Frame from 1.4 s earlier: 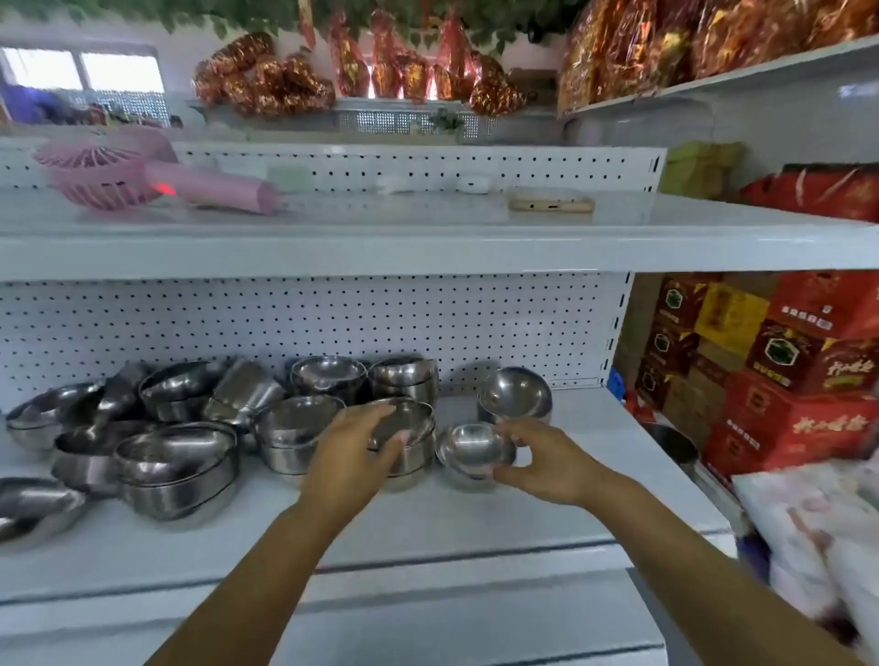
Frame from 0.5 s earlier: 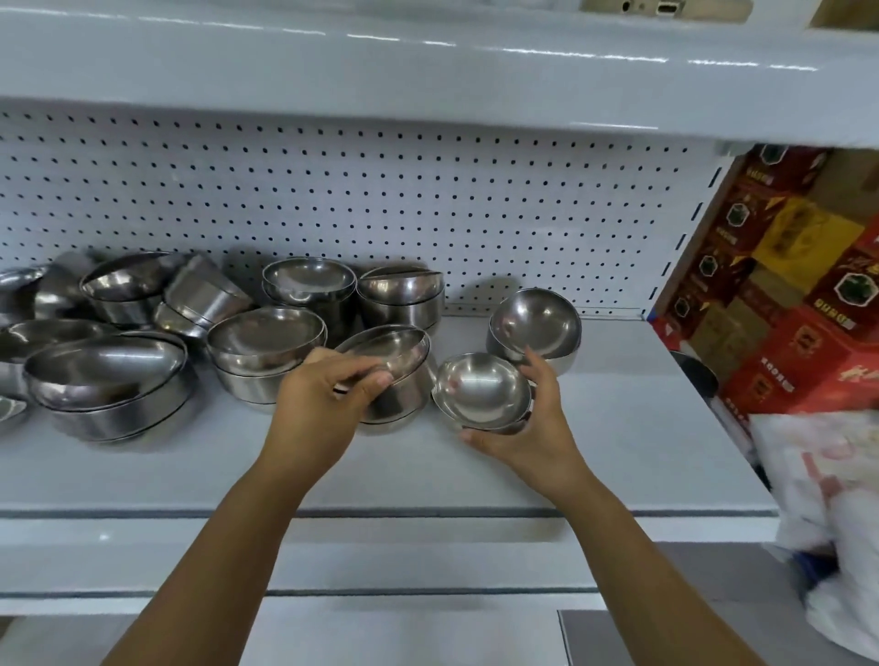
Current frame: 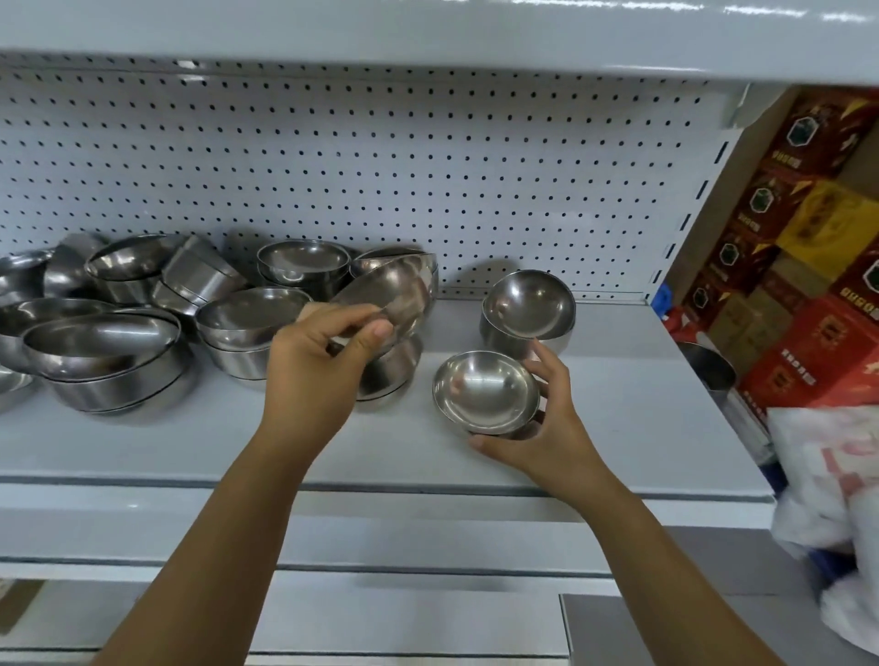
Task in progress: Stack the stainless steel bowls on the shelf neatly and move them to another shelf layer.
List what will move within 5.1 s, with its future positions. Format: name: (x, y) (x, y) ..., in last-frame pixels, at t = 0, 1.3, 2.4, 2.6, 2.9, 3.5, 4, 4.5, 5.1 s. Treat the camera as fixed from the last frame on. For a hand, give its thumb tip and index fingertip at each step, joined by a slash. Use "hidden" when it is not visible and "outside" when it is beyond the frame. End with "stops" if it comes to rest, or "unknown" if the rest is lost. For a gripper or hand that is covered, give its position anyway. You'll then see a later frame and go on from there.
small shallow steel bowl: (485, 394) (514, 451) (504, 423) (505, 421) (501, 424) (504, 425) (511, 434) (486, 411) (467, 411)
small shallow steel bowl: (379, 302) (516, 401) (496, 378) (496, 380) (490, 403) (501, 415) (508, 418) (487, 401) (471, 401)
small shallow steel bowl: (530, 303) (530, 303) (532, 291) (529, 298) (512, 347) (497, 368) (505, 369) (487, 357) (481, 358)
rounded steel bowl: (390, 260) (390, 260) (390, 260) (390, 260) (390, 260) (390, 260) (390, 260) (390, 260) (413, 266)
left hand: (384, 326)/(387, 310) (520, 461)/(499, 374) (518, 439)/(455, 349) (521, 441)/(453, 347) (522, 440)/(461, 347) (515, 432)/(460, 348) (471, 412)/(445, 374) (396, 277)/(380, 260) (425, 261)/(412, 266)
right hand: (470, 448)/(526, 342) (570, 409)/(585, 357) (566, 274)/(576, 302) (567, 282)/(575, 311) (546, 320)/(553, 349) (529, 336)/(540, 367) (510, 394)/(525, 344) (462, 421)/(514, 330) (459, 414)/(520, 337)

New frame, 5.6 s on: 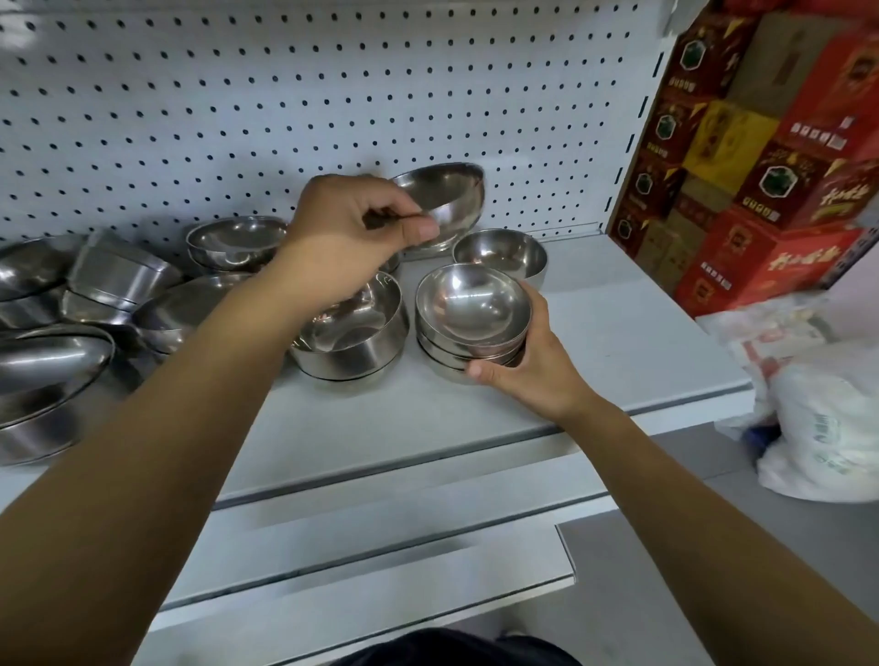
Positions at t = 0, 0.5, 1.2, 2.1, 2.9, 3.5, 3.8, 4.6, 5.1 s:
small shallow steel bowl: (472, 309) (475, 338) (476, 347) (475, 344) (474, 345) (475, 345) (473, 348) hidden hidden
rounded steel bowl: (433, 206) (474, 278) (475, 298) (475, 300) (477, 312) (477, 329) (474, 327) (479, 332) (525, 332)
rounded steel bowl: (185, 310) (185, 310) (185, 310) (233, 299) (453, 248) (478, 278) (473, 279) (473, 282) (530, 270)
left hand: (431, 228)/(427, 217) (471, 319)/(466, 314) (363, 297)/(352, 272) (233, 299)/(232, 305) (451, 270)/(452, 269) (469, 319)/(458, 262) (449, 332)/(409, 237) (466, 337)/(449, 296) (517, 332)/(498, 280)
right hand: (462, 370)/(504, 282) (464, 352)/(511, 283) (459, 371)/(504, 283) (466, 372)/(502, 284) (460, 372)/(500, 292) (462, 366)/(501, 289) (498, 325)/(503, 287) (465, 390)/(497, 306) (507, 389)/(543, 307)

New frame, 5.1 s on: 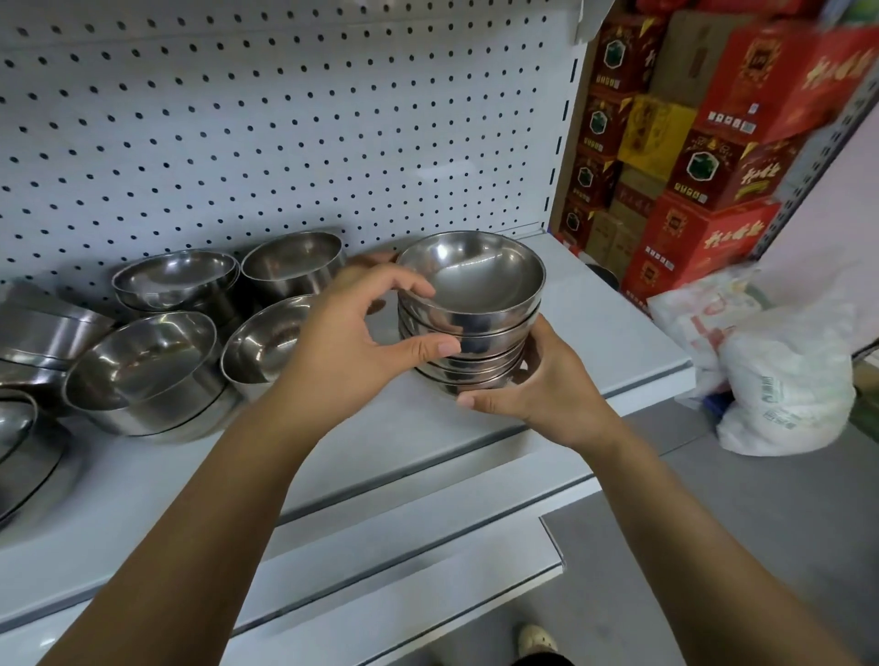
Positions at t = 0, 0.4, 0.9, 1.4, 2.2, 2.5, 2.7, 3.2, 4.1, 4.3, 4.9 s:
rounded steel bowl: (470, 342) (592, 346) outside outside outside outside outside outside outside outside outside
rounded steel bowl: (470, 280) (617, 280) outside outside outside outside outside outside outside outside outside
left hand: (457, 346)/(435, 296) (589, 349)/(562, 298) outside outside outside outside outside outside outside outside outside
right hand: (461, 399)/(489, 313) (570, 397)/(610, 314) outside outside outside outside outside outside outside outside outside

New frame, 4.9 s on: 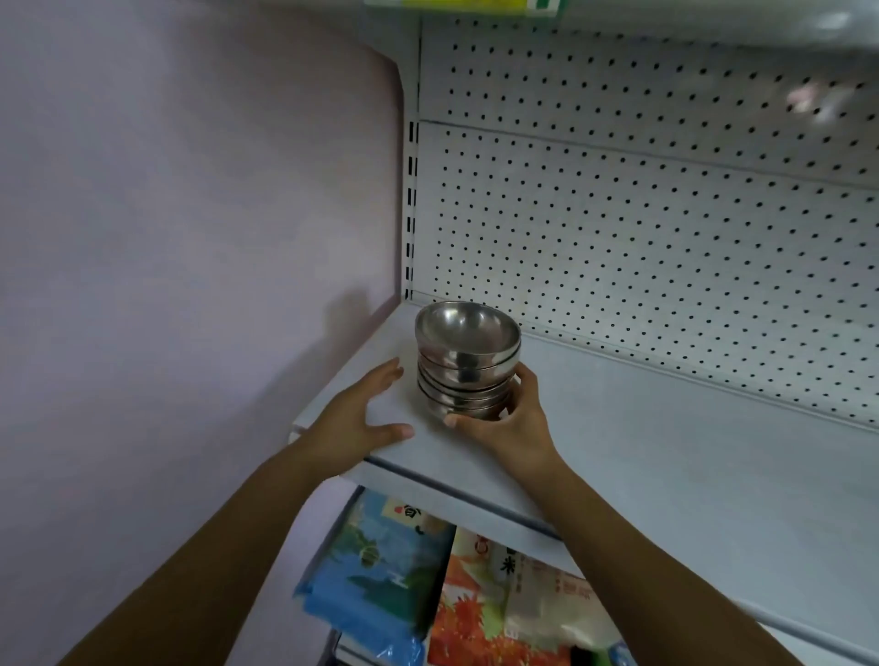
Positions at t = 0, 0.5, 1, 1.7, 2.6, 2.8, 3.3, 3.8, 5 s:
rounded steel bowl: (468, 373) (459, 356) (452, 341) (437, 300) (431, 288) (432, 289) (428, 287) (430, 287) (426, 280)
rounded steel bowl: (468, 334) (458, 316) (452, 304) (435, 269) (431, 261) stops
left hand: (413, 434)/(397, 362) (419, 391)/(415, 348) (429, 367)/(420, 326) (418, 321)/(403, 296) (421, 314)/(396, 279) (420, 314)/(397, 285) (420, 312)/(397, 283) (420, 313)/(397, 282) (411, 310)/(389, 275)
right hand: (445, 421)/(500, 359) (447, 398)/(485, 339) (453, 372)/(473, 331) (434, 327)/(462, 286) (444, 305)/(451, 291) (444, 307)/(458, 287) (441, 296)/(448, 279) (436, 290)/(451, 264) (429, 272)/(464, 250)

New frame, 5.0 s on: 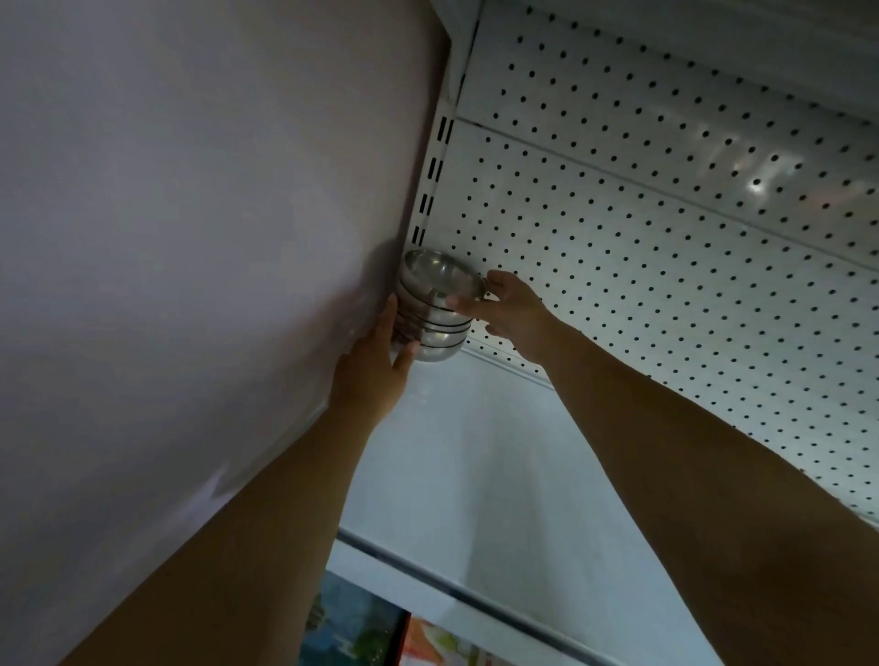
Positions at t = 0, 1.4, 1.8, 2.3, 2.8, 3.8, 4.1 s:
right hand: (445, 300)/(480, 277) outside unknown

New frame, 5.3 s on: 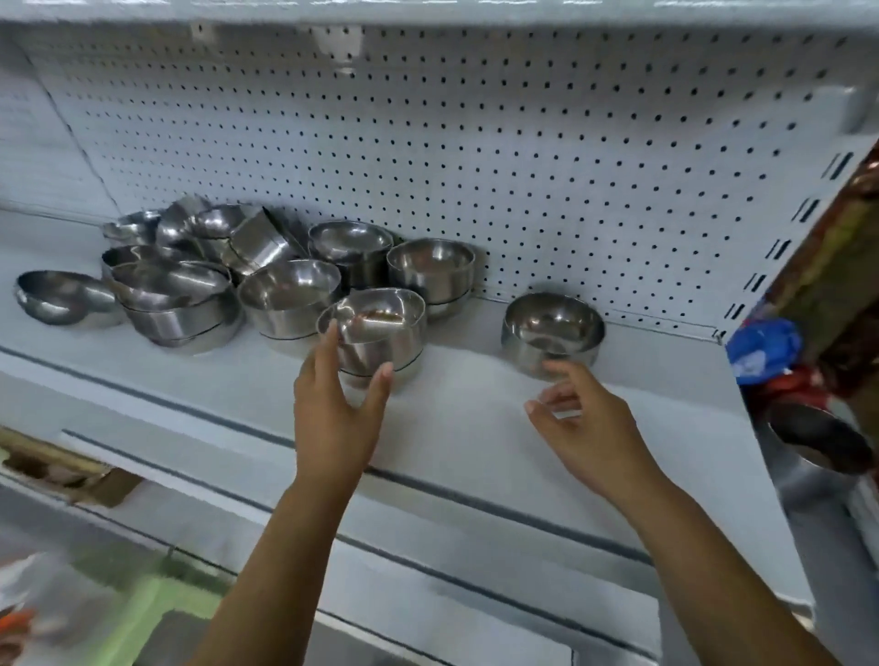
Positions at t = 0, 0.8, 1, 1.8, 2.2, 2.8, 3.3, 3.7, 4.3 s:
deep straight-sided steel bowl: (374, 328) (434, 328) (473, 370) (481, 385) (479, 384) (476, 421) (480, 423) (496, 380) (496, 362)
deep straight-sided steel bowl: (552, 334) (552, 334) (552, 334) (557, 328) (526, 310) (484, 362) (486, 364) (508, 328) (505, 319)
left hand: (388, 366)/(337, 324) (424, 392)/(384, 346) (450, 434)/(422, 377) (461, 432)/(439, 370) (463, 430)/(434, 353) (450, 412)/(431, 350) (439, 397)/(434, 357) (399, 307)/(392, 296) (422, 281)/(417, 283)
right hand: (528, 404)/(540, 369) (581, 356)/(594, 337) (592, 350)/(596, 337) (556, 362)/(588, 341) (541, 350)/(575, 322) (499, 398)/(529, 352) (459, 428)/(544, 333) (477, 382)/(545, 306) (477, 367)/(544, 302)

